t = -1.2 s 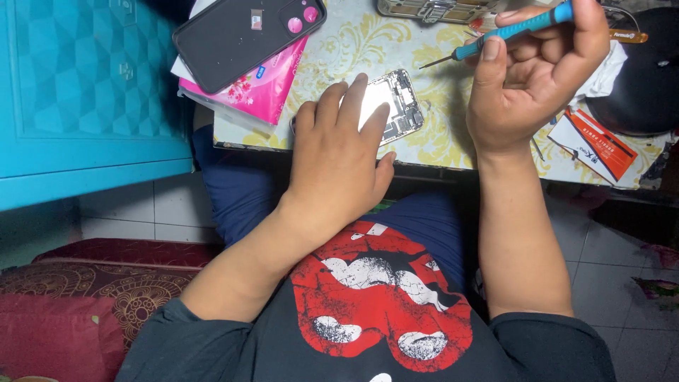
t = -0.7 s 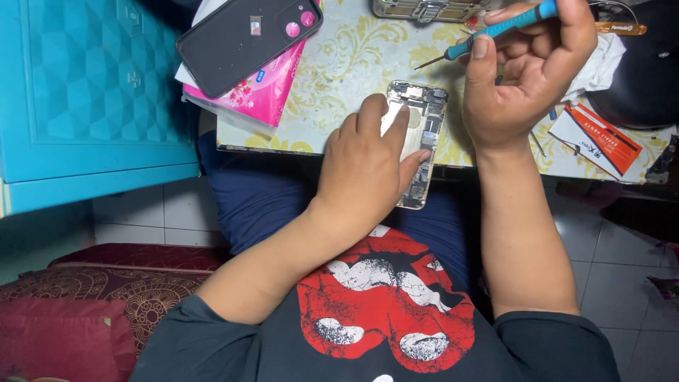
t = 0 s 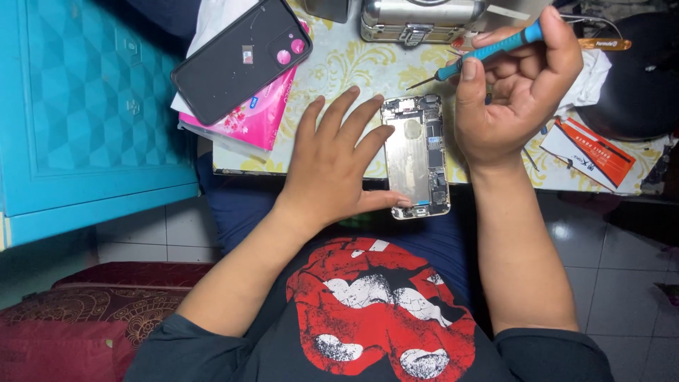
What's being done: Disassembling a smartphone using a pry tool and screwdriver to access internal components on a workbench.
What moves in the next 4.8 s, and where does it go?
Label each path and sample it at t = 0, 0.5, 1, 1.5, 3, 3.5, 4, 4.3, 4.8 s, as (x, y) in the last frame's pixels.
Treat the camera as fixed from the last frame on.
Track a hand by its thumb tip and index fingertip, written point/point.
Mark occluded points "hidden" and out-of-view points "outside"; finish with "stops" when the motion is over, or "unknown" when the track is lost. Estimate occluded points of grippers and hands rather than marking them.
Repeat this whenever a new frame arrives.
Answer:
blue precision screwdriver: (484, 53) (476, 59) (472, 62) (446, 73) (399, 101) (404, 95) (408, 89) (403, 89) (400, 85)
left hand: (414, 203)/(387, 129) (376, 151)/(390, 110) (386, 146)/(389, 115) (389, 144)/(381, 120) (385, 146)/(362, 134) (381, 144)/(365, 127) (382, 145)/(367, 127) (382, 144)/(356, 131) (384, 145)/(362, 128)
right hand: (475, 61)/(549, 19) (466, 66)/(532, 20) (465, 67)/(527, 24) (436, 81)/(486, 38) (389, 81)/(446, 60) (424, 77)/(452, 80) (409, 89)/(455, 87) (444, 71)/(447, 81) (408, 90)/(405, 56)

